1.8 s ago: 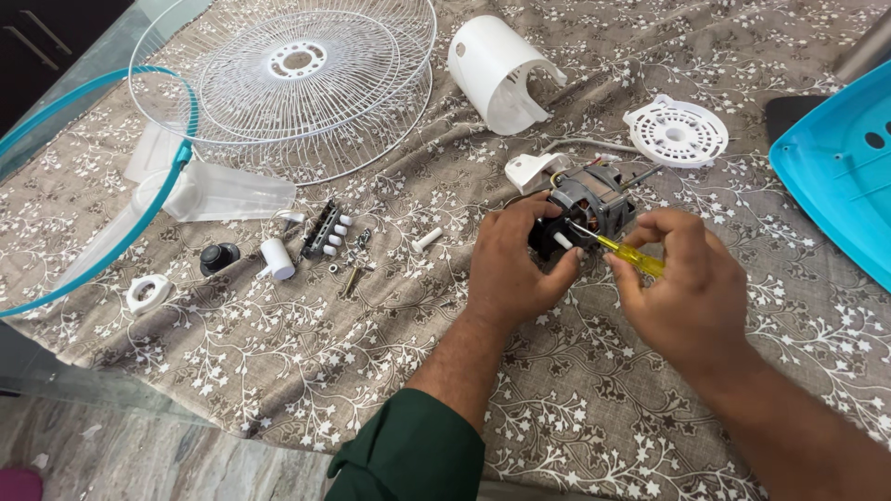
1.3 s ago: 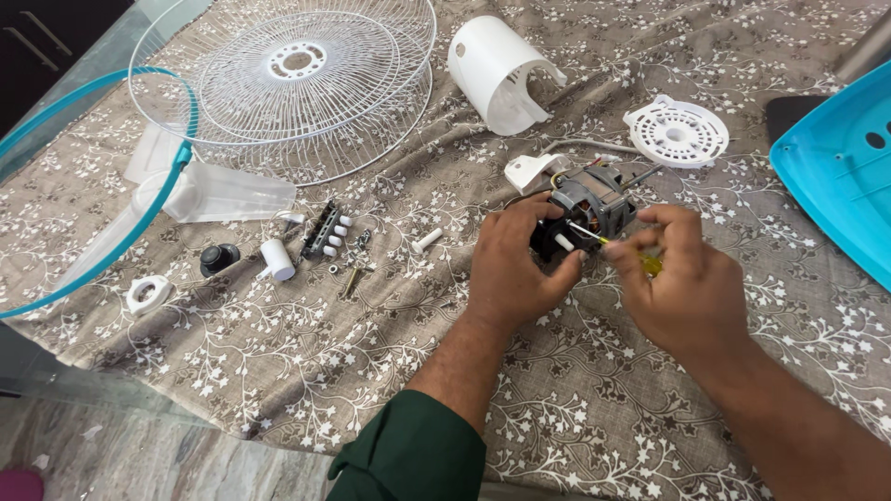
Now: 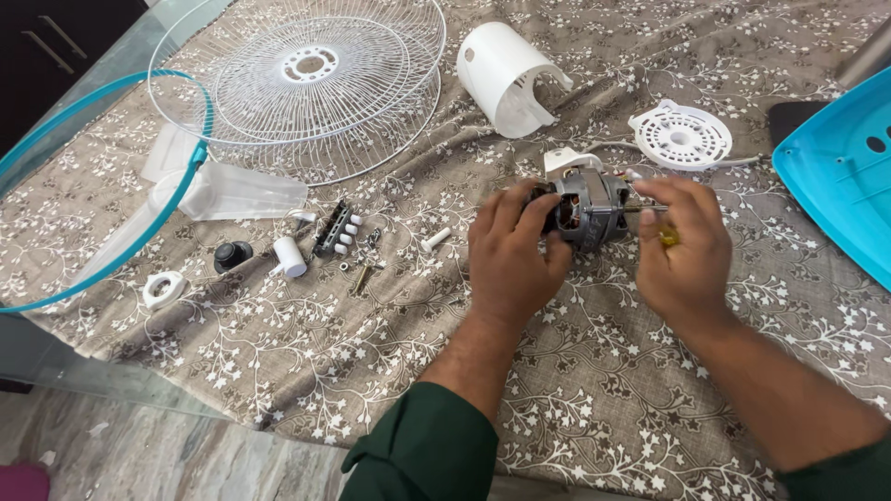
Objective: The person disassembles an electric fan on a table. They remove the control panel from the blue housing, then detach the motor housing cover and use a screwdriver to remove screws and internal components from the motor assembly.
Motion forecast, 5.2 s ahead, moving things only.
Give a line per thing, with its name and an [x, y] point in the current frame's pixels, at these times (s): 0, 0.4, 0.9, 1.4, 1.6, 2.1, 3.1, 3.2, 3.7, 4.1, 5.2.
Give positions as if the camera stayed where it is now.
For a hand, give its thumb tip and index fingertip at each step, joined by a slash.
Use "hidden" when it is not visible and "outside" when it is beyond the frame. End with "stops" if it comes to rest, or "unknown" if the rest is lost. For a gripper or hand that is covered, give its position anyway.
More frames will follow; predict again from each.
yellow-handled screwdriver: [667, 237] [627, 246] [628, 245] [629, 245] [630, 245] [634, 244] [634, 245] [633, 245] [632, 245] [633, 244] [643, 242]
black gearbox cover plate: hidden hidden hidden hidden hidden [531, 221] [531, 221] [531, 221] [531, 221] [531, 221] [481, 195]
small metal screw: hidden hidden hidden hidden hidden [479, 209] [465, 308] hidden hidden hidden hidden
left hand: [549, 237]/[549, 198] [538, 212]/[533, 195] [537, 212]/[541, 188] [544, 204]/[543, 199] [553, 200]/[543, 200] [479, 218]/[471, 212] [460, 316]/[456, 307] [457, 304]/[454, 302] [418, 270]/[417, 270] [465, 245]/[453, 220] [477, 212]/[464, 196]
right hand: [640, 211]/[642, 190] [598, 226]/[604, 197] [599, 224]/[609, 200] [599, 223]/[612, 198] [599, 222]/[611, 198] [603, 224]/[614, 200] [602, 225]/[614, 199] [602, 226]/[612, 200] [601, 227]/[612, 199] [601, 225]/[611, 199] [610, 221]/[612, 196]

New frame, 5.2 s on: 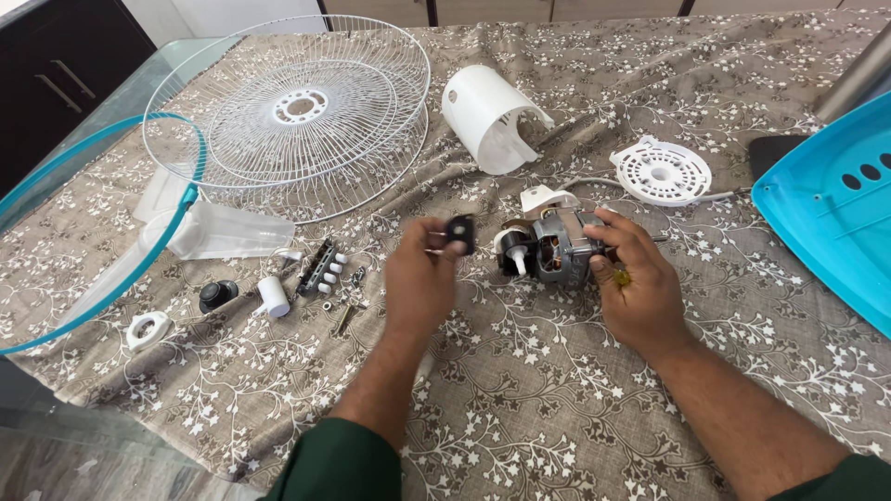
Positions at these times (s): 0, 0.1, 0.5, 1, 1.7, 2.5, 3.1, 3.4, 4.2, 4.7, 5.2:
yellow-handled screwdriver: [621, 278] [622, 279] [630, 271] [623, 278] [608, 291] [643, 281] [669, 273] [668, 265] [711, 238] [712, 239] [647, 243]
grey fan motor with black gearbox: [560, 246] [560, 247] [563, 245] [572, 243] [570, 252] [591, 261] [585, 263] [590, 257] [604, 236] [600, 236] [556, 212]
black gearbox cover plate: [461, 234] [436, 236] [432, 253] stops
white plastic neck bracket: [544, 199] [544, 199] [544, 199] [544, 199] [544, 199] [544, 199] [502, 272] [510, 280] [590, 316] [584, 317] [536, 284]
left hand: [459, 250]/[446, 234] [432, 245]/[423, 230] [494, 246]/[480, 227] [519, 266]/[524, 255] [525, 276]/[533, 258] [571, 318]/[559, 300] [537, 289]/[502, 236] [547, 290]/[509, 258] [582, 348]/[551, 288] [567, 342]/[554, 282] [524, 303]/[509, 253]
right hand: [587, 258]/[588, 233] [587, 259]/[588, 233] [602, 252]/[597, 226] [581, 267]/[612, 228] [571, 308]/[592, 237] [623, 256]/[630, 231] [613, 292]/[655, 280] [597, 289]/[648, 261] [670, 239]/[684, 241] [674, 249]/[685, 240] [621, 276]/[629, 253]

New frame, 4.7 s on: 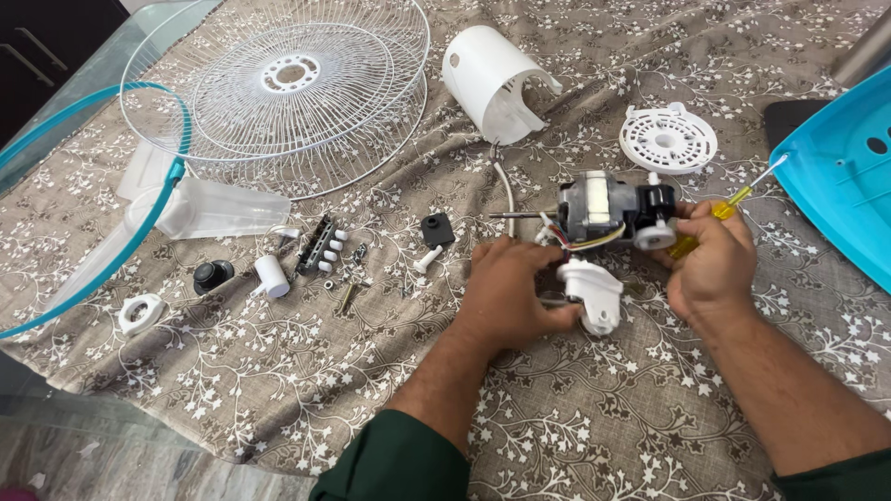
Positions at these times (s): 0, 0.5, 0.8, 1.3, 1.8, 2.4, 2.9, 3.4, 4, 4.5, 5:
yellow-handled screwdriver: [725, 210] [658, 215] [683, 217] [624, 253] [595, 252] [547, 240] [416, 188] [358, 197] [348, 302] [348, 302] [641, 257]
grey fan motor with black gearbox: [608, 209] [563, 184] [564, 196] [562, 196] [562, 196] [567, 199] [566, 202] [560, 206] stops
black gearbox cover plate: [437, 228] [437, 228] [437, 228] [437, 228] [437, 228] [437, 228] [425, 224] [396, 223] [361, 324] [360, 326] [648, 305]
white plastic neck bracket: [593, 294] [543, 260] [543, 274] [512, 267] stops
small metal screw: hidden hidden hidden hidden hidden hidden hidden hidden [380, 296] [530, 278] [693, 259]
left hand: [574, 320]/[560, 258] [530, 280]/[514, 228] [523, 277]/[509, 244] [625, 317]/[596, 262] [583, 285]/[573, 269] [533, 260]/[521, 249] [448, 234]/[400, 225] [398, 224]/[366, 219] [348, 322]/[331, 321] [353, 320]/[335, 324] [634, 296]/[613, 277]
right hand: [685, 221]/[696, 211] [629, 250]/[638, 226] [674, 209]/[662, 212] [622, 243]/[611, 260] [653, 214]/[631, 243] [598, 257]/[622, 202] [595, 258]/[619, 205] [596, 257]/[621, 234] [419, 321]/[383, 296] [437, 313]/[425, 304] [695, 268]/[698, 256]

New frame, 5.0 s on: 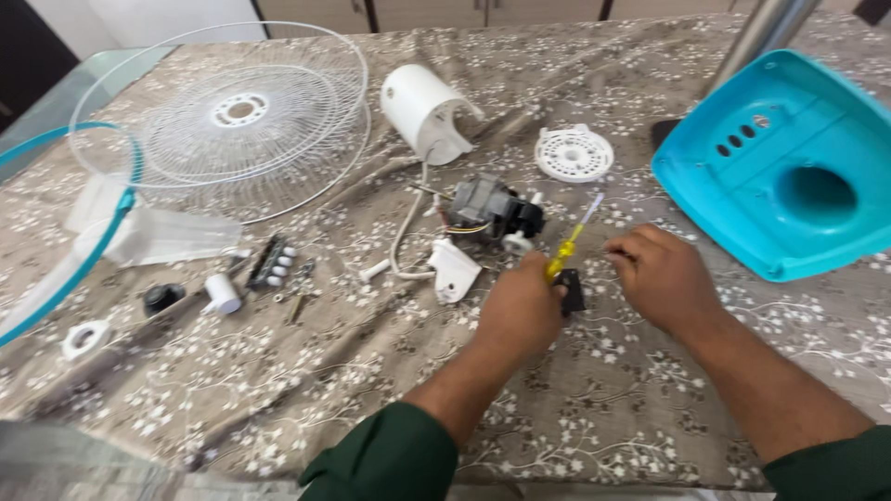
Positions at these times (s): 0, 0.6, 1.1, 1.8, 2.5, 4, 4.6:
yellow-handled screwdriver: [564, 252] [618, 240] [488, 267] [483, 279] [491, 272] [498, 276] [483, 272]
black gearbox cover plate: [569, 291] [642, 267] stops
left hand: [561, 286]/[543, 272] [590, 265]/[580, 253] [490, 282]/[473, 289] [483, 295]/[469, 282] [494, 288]/[478, 275] [493, 281]/[483, 297] [486, 282]/[466, 277]
right hand: [610, 259]/[611, 248] [676, 251]/[675, 238] [553, 254]/[549, 191] [523, 245]/[531, 198] [536, 232]/[541, 194] [527, 253]/[532, 200] [525, 257]/[535, 201]

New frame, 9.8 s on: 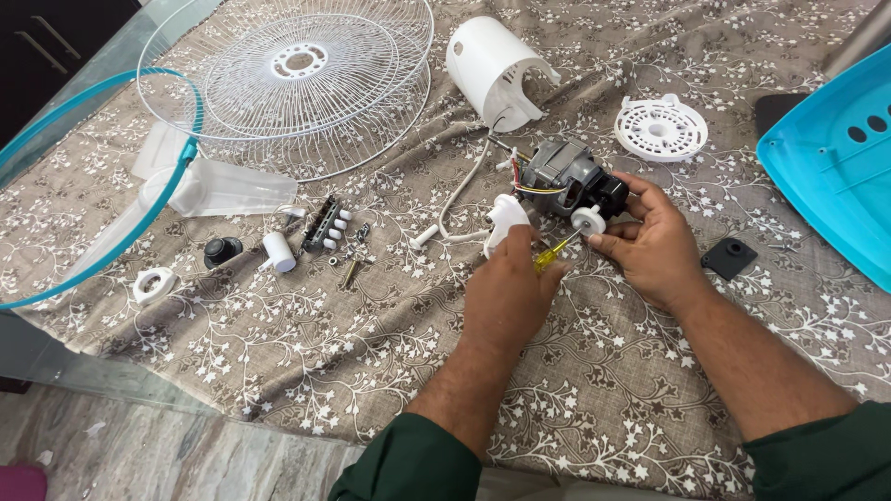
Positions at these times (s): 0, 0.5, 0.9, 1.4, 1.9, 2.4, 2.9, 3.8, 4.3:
left hand: [563, 262]/[537, 240] [559, 265]/[540, 252] [562, 266]/[541, 250] [559, 261]/[543, 254] [562, 257]/[543, 257] [565, 260]/[546, 242] [562, 268]/[541, 248] [560, 262]/[542, 255] [562, 257]/[544, 259]

